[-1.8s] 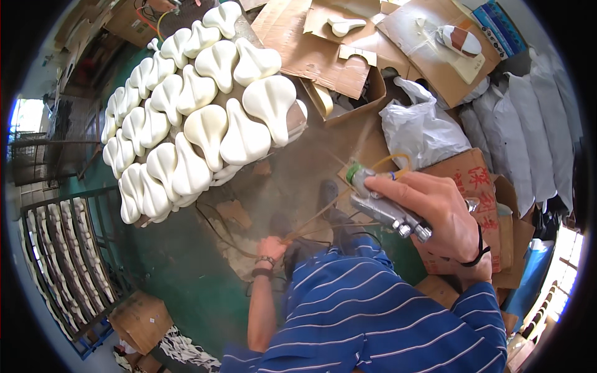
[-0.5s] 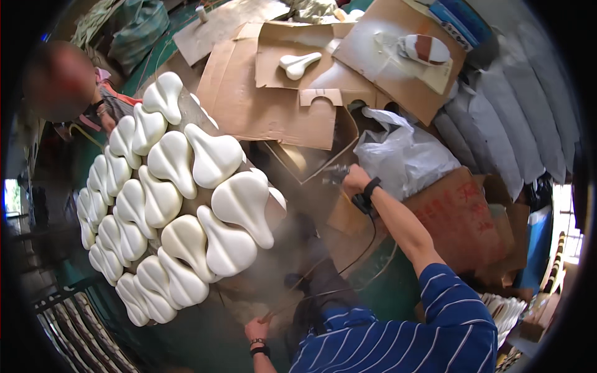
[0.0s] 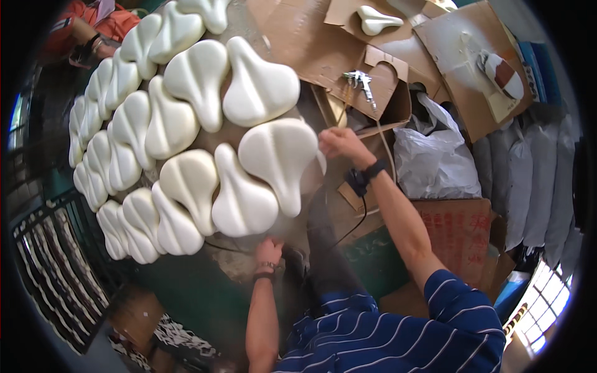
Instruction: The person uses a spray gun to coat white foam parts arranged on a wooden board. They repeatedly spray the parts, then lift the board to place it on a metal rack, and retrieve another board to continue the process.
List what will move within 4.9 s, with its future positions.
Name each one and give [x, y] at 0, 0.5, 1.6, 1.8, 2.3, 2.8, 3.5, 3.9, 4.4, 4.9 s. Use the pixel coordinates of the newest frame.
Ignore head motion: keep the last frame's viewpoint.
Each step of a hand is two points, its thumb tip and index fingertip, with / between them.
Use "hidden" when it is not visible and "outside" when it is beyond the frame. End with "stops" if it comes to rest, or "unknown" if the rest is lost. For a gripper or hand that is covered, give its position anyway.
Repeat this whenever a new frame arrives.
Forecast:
wooden board of white foam saddles: [168, 131] [154, 142] [96, 219] [92, 227] [88, 238] [91, 257] [113, 260] [118, 258] [121, 254] [122, 259]
left hand: [282, 242]/[274, 239] [234, 246]/[235, 240] [148, 267]/[148, 264] [129, 278]/[127, 274] [114, 278]/[114, 274] [122, 284]/[121, 280] [130, 286]/[131, 283] [128, 287]/[128, 284] [119, 284]/[120, 282] [127, 297]/[128, 293]
right hand: [330, 130]/[328, 136] [324, 152]/[328, 157] [117, 252]/[131, 255] [104, 240]/[113, 245] [105, 269]/[109, 271] [114, 299]/[117, 302] [147, 321]/[150, 320] [156, 318]/[159, 319] [162, 306]/[165, 306] [166, 299]/[167, 297]

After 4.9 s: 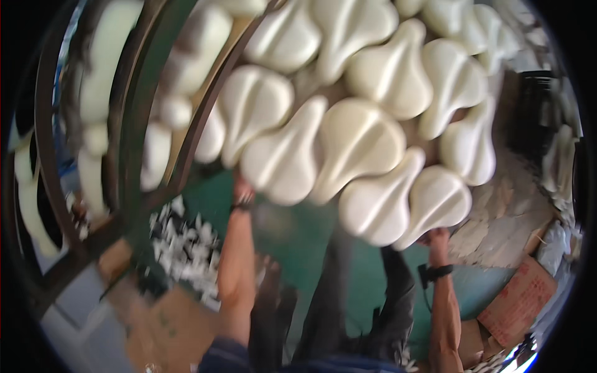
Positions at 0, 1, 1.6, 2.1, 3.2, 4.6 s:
wooden board of white foam saddles: [354, 84] [296, 69] [317, 10] [305, 7] hidden hidden
left hand: [249, 160]/[252, 154] [217, 169]/[225, 162] [299, 107]/[294, 109] [404, 113]/[398, 110] [441, 190]/[439, 193] [562, 234]/[559, 230]
right hand: [430, 226]/[426, 223] [408, 98]/[398, 100] outside [396, 57]/[399, 57] [504, 293]/[501, 293] unknown

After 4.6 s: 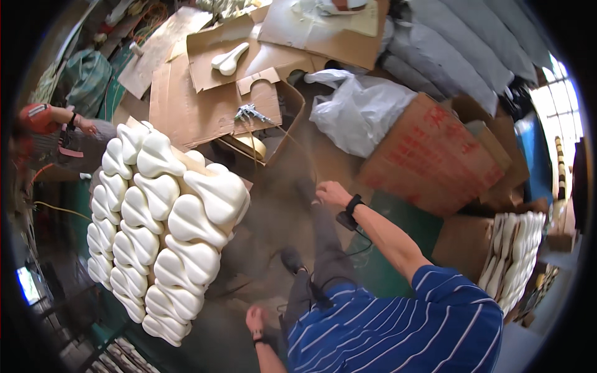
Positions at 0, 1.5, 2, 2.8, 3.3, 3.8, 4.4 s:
metal spray gun with green nozzle: [252, 114] [369, 300] outside outside outside outside outside
yellow spray gun hoses: [294, 145] [330, 258] [313, 334] [301, 326] [308, 330] [306, 314] [293, 346]
left hand: [259, 310]/[256, 307] [349, 274]/[325, 252] [294, 314]/[288, 311] [298, 307]/[296, 309] [305, 311]/[301, 312] [304, 306]/[302, 310] [304, 324]/[302, 327]
right hand: [319, 193]/[318, 192] [361, 277]/[356, 262] [455, 358]/[448, 353] [345, 328]/[290, 329] [360, 339]/[303, 342] [299, 371]/[267, 366] [278, 372]/outside

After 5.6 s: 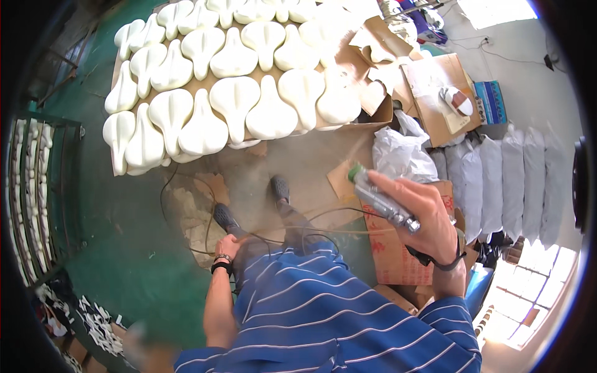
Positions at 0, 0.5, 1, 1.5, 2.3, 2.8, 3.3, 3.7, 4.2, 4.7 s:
metal spray gun with green nozzle: [381, 199] [331, 258] [287, 201] [286, 185] [160, 241] [140, 237] [128, 213] [115, 192] [120, 198] [99, 224]
yellow spray gun hoses: [285, 231] [254, 247] [237, 236] [234, 238] [180, 262] [166, 260] [155, 259] [154, 249] [160, 258] [148, 262]
left hand: [245, 240]/[236, 243] [216, 253]/[207, 254] [211, 250]/[203, 253] [209, 250]/[201, 255] [173, 256]/[167, 255] [163, 258]/[157, 258] [162, 261]/[158, 261] [159, 260]/[155, 260] [161, 266]/[157, 269] [158, 267]/[153, 269]
right hand: [395, 214]/[377, 171] [351, 279]/[330, 230] [307, 222]/[273, 177] [306, 206]/[275, 162] [174, 257]/[152, 221] [148, 253]/[132, 222] [131, 221]/[122, 198] [121, 206]/[113, 183] [132, 213]/[114, 188] [105, 229]/[91, 207]

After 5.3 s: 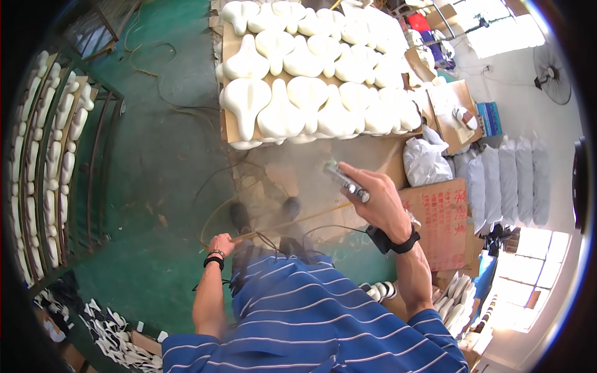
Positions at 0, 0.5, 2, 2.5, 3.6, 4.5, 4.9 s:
metal spray gun with green nozzle: [346, 181] [300, 161] [384, 172] [447, 164] [421, 103] hidden hidden
wooden board of white foam saddles: [319, 70] [319, 70] [319, 70] [319, 70] [319, 70] [323, 72] [309, 51]
yellow spray gun hoses: [280, 227] [267, 233] [346, 218] [386, 190] [419, 118] hidden hidden
left hand: [239, 242]/[230, 242] [236, 245]/[228, 246] [309, 241]/[300, 248] [338, 222]/[328, 227] [397, 160]/[393, 158] [347, 135]/[340, 127] [323, 137]/[320, 133]
right hand: [351, 190]/[344, 162] [307, 173]/[290, 146] [395, 178]/[388, 158] [446, 171]/[445, 171] [416, 124]/[413, 124] [435, 122]/[432, 119] [453, 125]/[451, 121]

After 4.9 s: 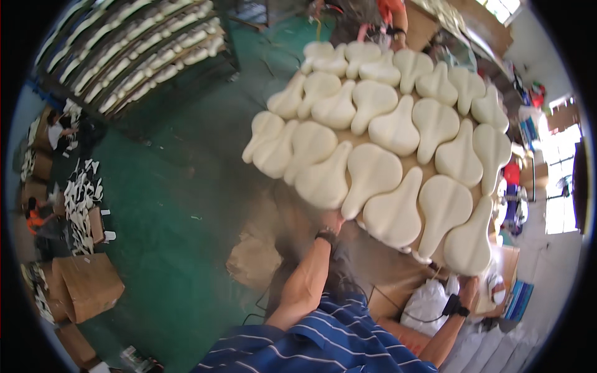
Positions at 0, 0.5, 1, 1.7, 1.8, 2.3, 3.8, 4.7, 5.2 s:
wooden board of white foam saddles: [382, 131] [282, 117] [248, 110] [219, 109] [209, 114] [192, 135] [193, 122] [195, 111] [190, 115]
left hand: [335, 205]/[336, 201] [246, 193]/[248, 188] [200, 158]/[205, 158] [175, 153]/[178, 151] [170, 157]/[172, 156] [152, 146]/[154, 147] [156, 128]/[157, 123] [140, 136]/[142, 134] [141, 137]/[141, 134]
right hand: [468, 277]/[470, 271] [388, 210]/[386, 204] [291, 174]/[293, 174] [181, 141]/[186, 147] [163, 152]/[168, 158] [148, 178]/[149, 181] [198, 181]/[201, 180] [192, 149]/[193, 149] [194, 153]/[197, 156]

